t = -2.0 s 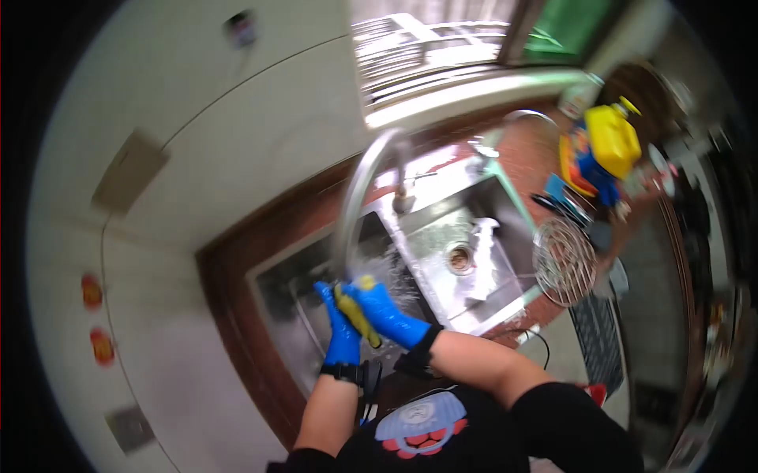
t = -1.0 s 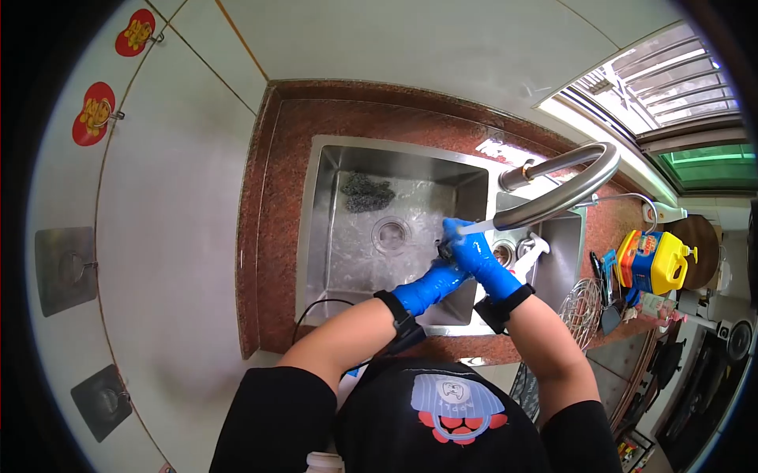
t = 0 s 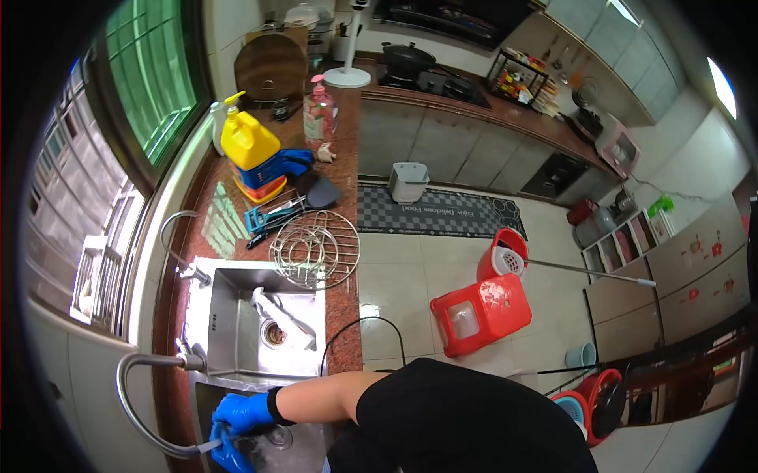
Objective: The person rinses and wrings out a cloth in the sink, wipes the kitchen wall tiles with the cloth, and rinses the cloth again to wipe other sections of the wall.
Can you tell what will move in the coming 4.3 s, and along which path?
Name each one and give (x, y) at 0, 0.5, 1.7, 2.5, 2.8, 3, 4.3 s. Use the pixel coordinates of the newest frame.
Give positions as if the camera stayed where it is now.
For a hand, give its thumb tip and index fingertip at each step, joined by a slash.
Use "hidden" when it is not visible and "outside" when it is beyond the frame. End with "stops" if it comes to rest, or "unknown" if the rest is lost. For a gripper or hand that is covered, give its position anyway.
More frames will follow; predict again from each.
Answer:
gray and yellow cleaning cloth: (227, 435) hidden (240, 460) (236, 434) (237, 445) (232, 443) (244, 432)
left hand: (222, 433)/(214, 424) (227, 418)/(222, 412) (225, 467)/(222, 468) (235, 441)/(226, 441) (229, 451)/(230, 432) (230, 445)/(229, 429) (243, 430)/(244, 415)
right hand: (231, 432)/(223, 426) (234, 446)/(230, 440) (224, 445)/(224, 436) (221, 418)/(222, 423) (233, 454)/(235, 446) (225, 440)/(215, 428) (249, 436)/(237, 425)

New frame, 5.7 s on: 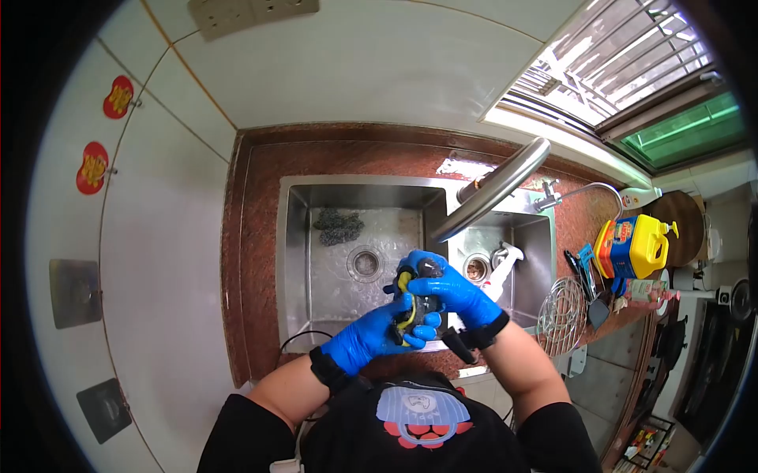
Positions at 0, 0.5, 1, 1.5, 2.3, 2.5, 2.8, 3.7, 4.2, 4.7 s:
gray and yellow cleaning cloth: (417, 296) (406, 297) (399, 287) (335, 325) outside outside outside outside outside outside
left hand: (410, 295)/(437, 307) (429, 311)/(433, 312) (418, 299)/(411, 298) (300, 355)/(315, 327) outside outside outside outside outside outside
right hand: (413, 288)/(401, 270) (380, 278)/(385, 280) (382, 270)/(387, 279) (402, 297)/(392, 293) (306, 465)/(288, 461) (312, 469)/(299, 467) outside outside outside outside

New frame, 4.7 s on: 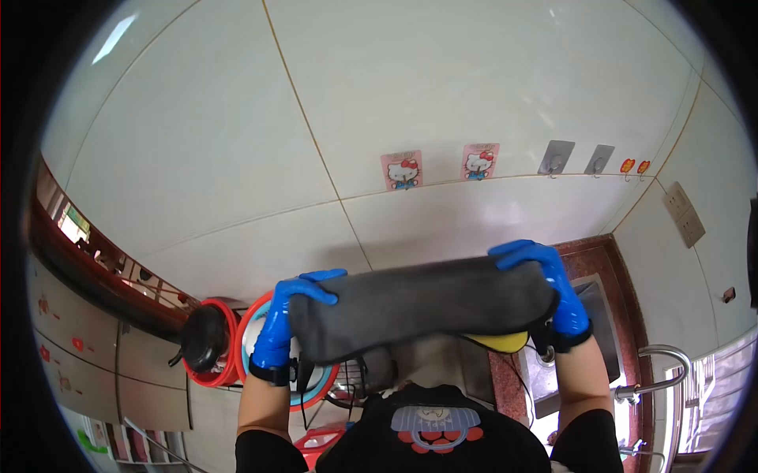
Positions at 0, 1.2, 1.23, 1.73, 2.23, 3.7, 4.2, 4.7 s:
gray and yellow cleaning cloth: (420, 305) hidden hidden outside (633, 122) hidden hidden hidden
left hand: (313, 292)/(328, 296) (272, 219)/(244, 182) (282, 206)/(250, 167) (275, 208)/(212, 170) (296, 192)/(226, 161) unknown

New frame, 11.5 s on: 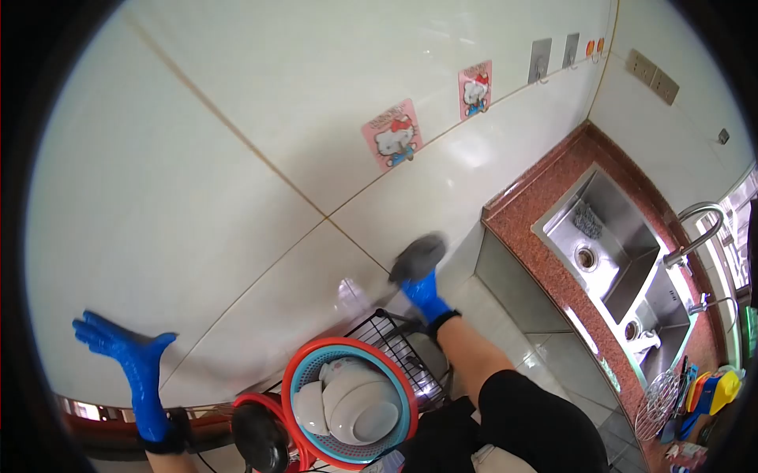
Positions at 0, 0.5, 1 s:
gray and yellow cleaning cloth: (418, 258) (415, 267) (502, 141)
right hand: (398, 261)/(401, 255) (394, 274)/(394, 260) (479, 164)/(475, 144)

